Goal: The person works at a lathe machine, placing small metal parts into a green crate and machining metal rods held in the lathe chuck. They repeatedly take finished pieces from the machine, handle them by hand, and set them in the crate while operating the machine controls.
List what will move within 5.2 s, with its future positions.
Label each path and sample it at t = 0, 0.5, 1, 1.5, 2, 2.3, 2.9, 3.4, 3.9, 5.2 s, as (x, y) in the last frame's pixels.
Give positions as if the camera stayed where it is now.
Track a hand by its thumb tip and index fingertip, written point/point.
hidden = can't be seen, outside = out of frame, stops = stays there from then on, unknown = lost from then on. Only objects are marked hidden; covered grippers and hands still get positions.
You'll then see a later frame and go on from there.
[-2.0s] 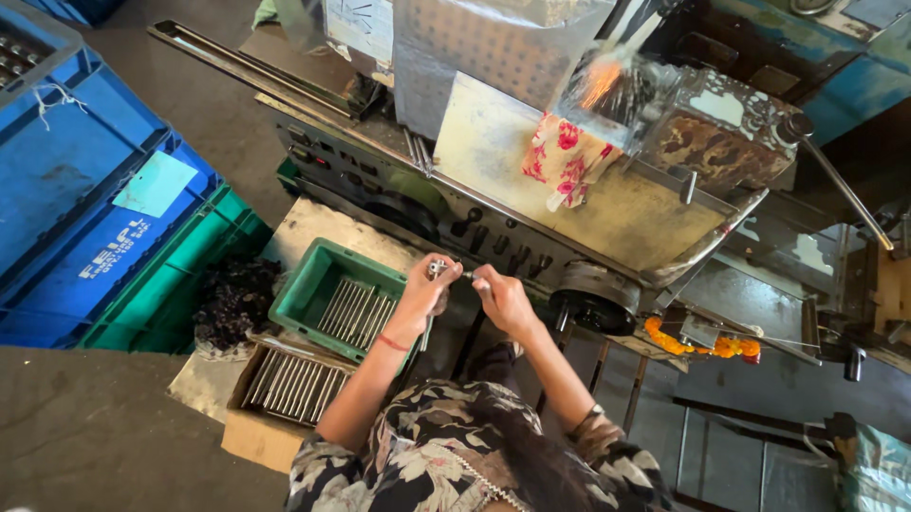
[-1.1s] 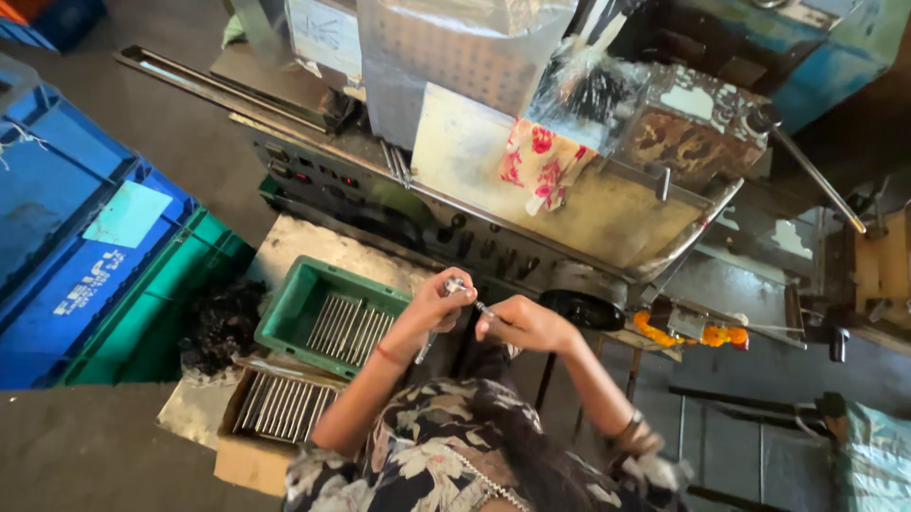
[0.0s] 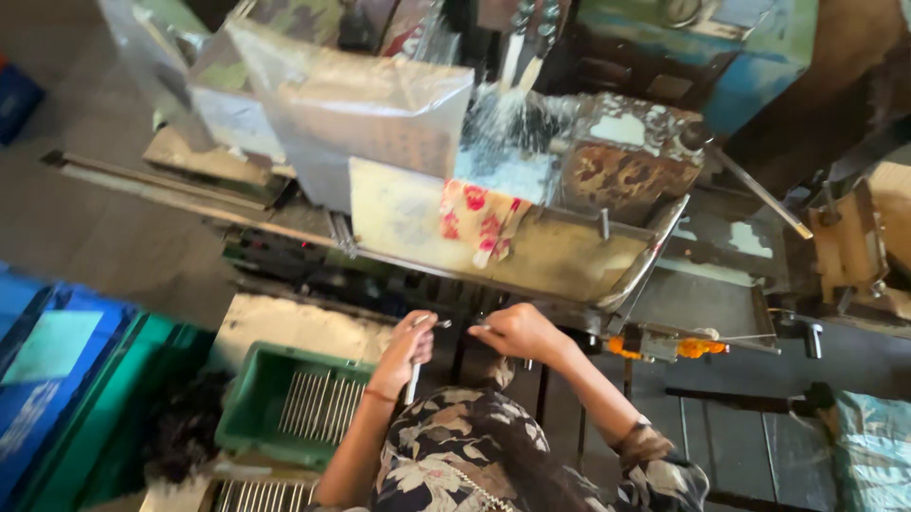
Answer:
steel rod: (416, 370) (458, 245) (507, 162) (501, 164) (508, 160) (508, 126) (491, 141) (489, 130) (488, 127) (506, 97)
steel rod: hidden hidden hidden (496, 127) (502, 139) (518, 123) (498, 135) (486, 134) (482, 133) (345, 311)
ring-shaped metal driving clamp: (430, 321) (449, 253) (466, 191) (481, 134) (495, 127) (483, 107) (458, 130) (463, 124) (461, 121) hidden
ring-shaped metal driving clamp: hidden hidden hidden (465, 123) (475, 121) (494, 105) (470, 127) (455, 129) (453, 127) (347, 304)
long steel tailstock lever: (759, 189) (741, 182) (737, 197) (737, 202) (741, 197) (742, 195) (741, 192) (735, 199) (747, 182) (744, 195)
left hand: (432, 320)/(429, 322) (469, 256)/(467, 243) (501, 116)/(487, 121) (493, 121)/(486, 117) (511, 117)/(494, 116) (520, 111)/(498, 104) (495, 121)/(470, 122) (492, 114)/(465, 112) (488, 110)/(464, 112) (363, 300)/(355, 305)
right hand: (473, 336)/(502, 337) (769, 213)/(772, 226) (786, 226)/(782, 251) (796, 236)/(789, 262) (810, 231)/(803, 254) (807, 235)/(801, 255) (811, 232)/(800, 255) (786, 249)/(782, 272) (783, 258)/(791, 257) (651, 339)/(651, 345)

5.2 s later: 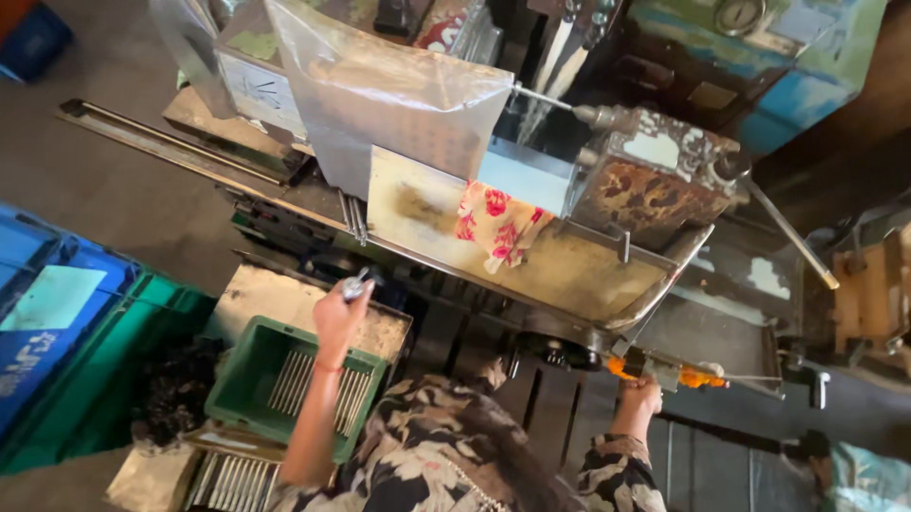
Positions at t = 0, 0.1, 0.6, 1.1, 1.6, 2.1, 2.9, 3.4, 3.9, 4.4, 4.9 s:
steel rod: (350, 294) (333, 302) (353, 313) (332, 340) (312, 363) (361, 362) (338, 392) stops
ring-shaped metal driving clamp: (353, 287) (336, 295) (358, 303) (339, 332) (321, 355) (343, 308) (461, 360) (453, 373) (443, 368) (445, 365) (447, 352)
left hand: (369, 286)/(361, 290) (355, 293)/(347, 296) (374, 300)/(367, 305) (355, 313)/(348, 336) (329, 328)/(325, 357) (374, 348)/(371, 355) (320, 447)/(330, 477) (348, 456)/(351, 474) (347, 448)/(342, 466) (356, 462)/(349, 479) (316, 447)/(319, 458)
right hand: (655, 362)/(654, 367) (654, 366)/(655, 370) (445, 323)/(441, 331) (379, 313)/(377, 330) (347, 340)/(344, 337) (375, 311)/(371, 306) (485, 367)/(483, 360) (476, 385)/(475, 376) (465, 380)/(466, 370) (466, 375)/(468, 367) (466, 363)/(468, 354)

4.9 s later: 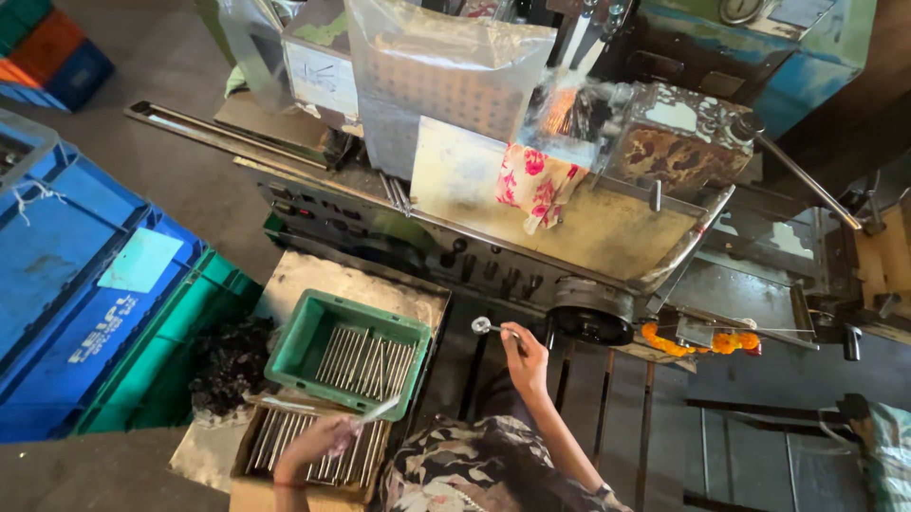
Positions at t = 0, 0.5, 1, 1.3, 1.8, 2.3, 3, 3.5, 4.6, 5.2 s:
steel rod: (370, 415) (450, 308) (457, 335) (469, 327) (450, 343) (476, 312) (499, 314) (553, 241) (564, 133) (561, 135)
ring-shaped metal driving clamp: (485, 326) (475, 289) (467, 302) (479, 325) (475, 298) (487, 303) (520, 267) (577, 208) hidden hidden
long steel tailstock lever: (809, 181) (809, 181) (809, 181) (809, 181) (809, 181) (809, 181) (809, 181) (809, 181) (783, 210) (786, 207)
left hand: (363, 422)/(366, 434) (459, 304)/(458, 292) (473, 313)/(471, 291) (491, 341)/(480, 317) (486, 299)/(479, 301) (507, 306)/(496, 303) (526, 278)/(519, 278) (576, 230)/(570, 230) (542, 108)/(541, 114) (543, 115)/(540, 111)
right hand: (504, 334)/(505, 327) (502, 300)/(497, 292) (498, 311)/(494, 303) (505, 313)/(496, 324) (500, 318)/(506, 311) (515, 323)/(515, 312) (539, 307)/(532, 322) (580, 266)/(578, 292) (845, 242)/(833, 266) (849, 242)/(835, 267)

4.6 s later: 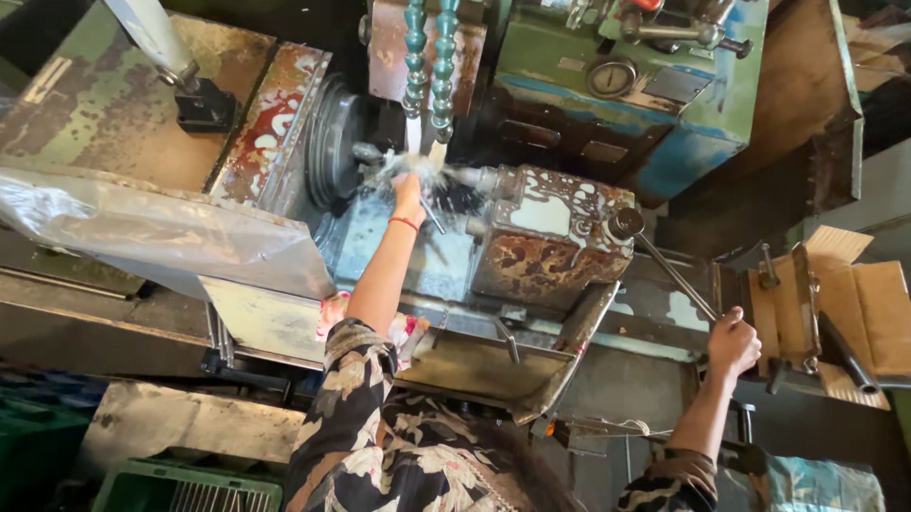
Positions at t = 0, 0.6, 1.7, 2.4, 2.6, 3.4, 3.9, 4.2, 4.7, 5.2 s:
steel rod: hidden (430, 169) (450, 160) (417, 177) (417, 176) (405, 181) (376, 259) (283, 336) (231, 428) (214, 505)
steel rod: (430, 213) (429, 212) (439, 165) (419, 170) (420, 168) (423, 162) (423, 162) (423, 162) (423, 162) hidden
ring-shaped metal driving clamp: hidden (390, 160) (420, 142) (379, 168) (378, 168) (380, 168) (378, 231) (285, 318) (231, 419) (226, 485)
ring-shaped metal driving clamp: hidden hidden (407, 143) (389, 160) (390, 161) (389, 154) (389, 154) (389, 154) hidden hidden
left hand: (420, 158)/(420, 165) (423, 166)/(420, 159) (444, 153)/(424, 136) (418, 154)/(393, 151) (415, 151)/(392, 149) (408, 138)/(392, 142) (394, 237)/(391, 257) (310, 310)/(306, 330) (245, 399)/(251, 415) (231, 470)/(213, 500)
right hand: (739, 300)/(729, 320) (742, 302)/(731, 323) (760, 302)/(744, 316) (763, 298)/(738, 321) (755, 300)/(738, 322) (725, 341)/(736, 348) (601, 426)/(600, 428) (612, 412)/(603, 425) (286, 410)/(279, 420) (256, 437)/(262, 454)

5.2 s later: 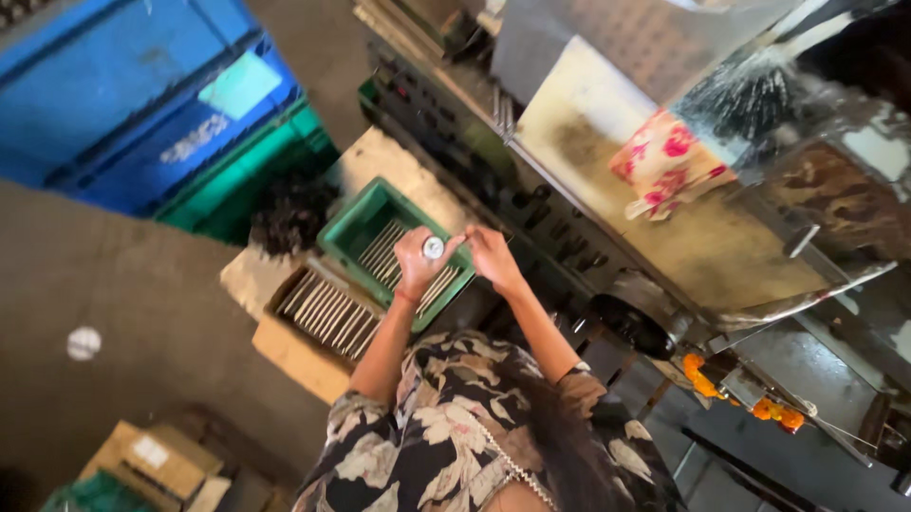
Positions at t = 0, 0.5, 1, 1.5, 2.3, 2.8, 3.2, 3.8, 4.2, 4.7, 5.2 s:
steel rod: (431, 252) (401, 245) (413, 237) (437, 283) hidden hidden hidden hidden hidden hidden hidden
steel rod: hidden hidden hidden hidden hidden hidden (399, 303) (476, 284) (493, 279) (481, 285) (481, 288)
ring-shaped metal driving clamp: (437, 246) (408, 240) (418, 231) (526, 243) (538, 287) (519, 289) (504, 277) (495, 249) (504, 276) (510, 241) (519, 249)
left hand: (456, 234)/(432, 248) (418, 217)/(407, 244) (431, 222)/(434, 235) (453, 282)/(451, 275) (408, 339)/(382, 338) (383, 340)/(379, 347) (402, 332)/(407, 319) (491, 256)/(497, 238) (508, 294)/(505, 274) (524, 248)/(516, 248) (529, 252)/(522, 253)
right hand: (468, 227)/(462, 244) (434, 240)/(435, 231) (440, 230)/(442, 224) (551, 258)/(552, 250) (559, 301)/(559, 295) (540, 300)/(542, 294) (525, 290)/(528, 282) (519, 269)/(520, 259) (532, 268)/(520, 287) (536, 270)/(539, 261) (539, 273)/(548, 267)

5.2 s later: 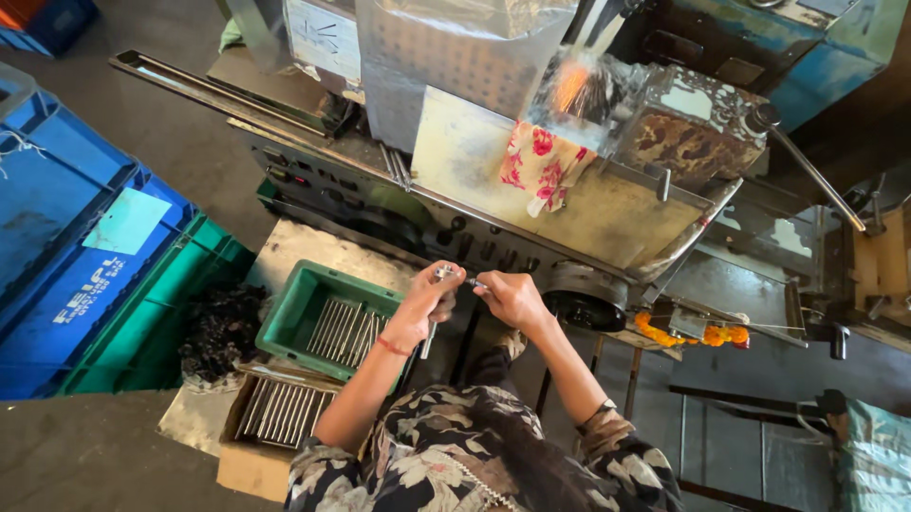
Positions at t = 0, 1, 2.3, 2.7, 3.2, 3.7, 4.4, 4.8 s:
steel rod: hidden hidden hidden hidden hidden (558, 85) (584, 88) (560, 96)
steel rod: (431, 323) (451, 324) (540, 185) (569, 121) (561, 122) (557, 119) (576, 90) (566, 93)
ring-shaped metal driving clamp: (451, 274) (474, 290) (556, 146) hidden hidden hidden (553, 66) (540, 78)
ring-shaped metal driving clamp: hidden hidden hidden hidden hidden (531, 74) (565, 63) (531, 79)
long steel tailstock lever: (817, 179) (817, 179) (812, 168) (792, 187) (786, 198) stops
left hand: (461, 274)/(456, 277) (485, 292)/(480, 289) (568, 141)/(563, 145) (571, 73)/(550, 73) (568, 66)/(566, 74) (562, 75)/(552, 73) (583, 62)/(569, 60) (568, 72)/(545, 68)
right hand: (477, 289)/(482, 281) (485, 331)/(485, 337) (813, 177)/(813, 191) (837, 208)/(838, 232) (842, 223)/(829, 250) (845, 229)/(831, 258) (862, 230)/(846, 249) (863, 227)/(847, 249)

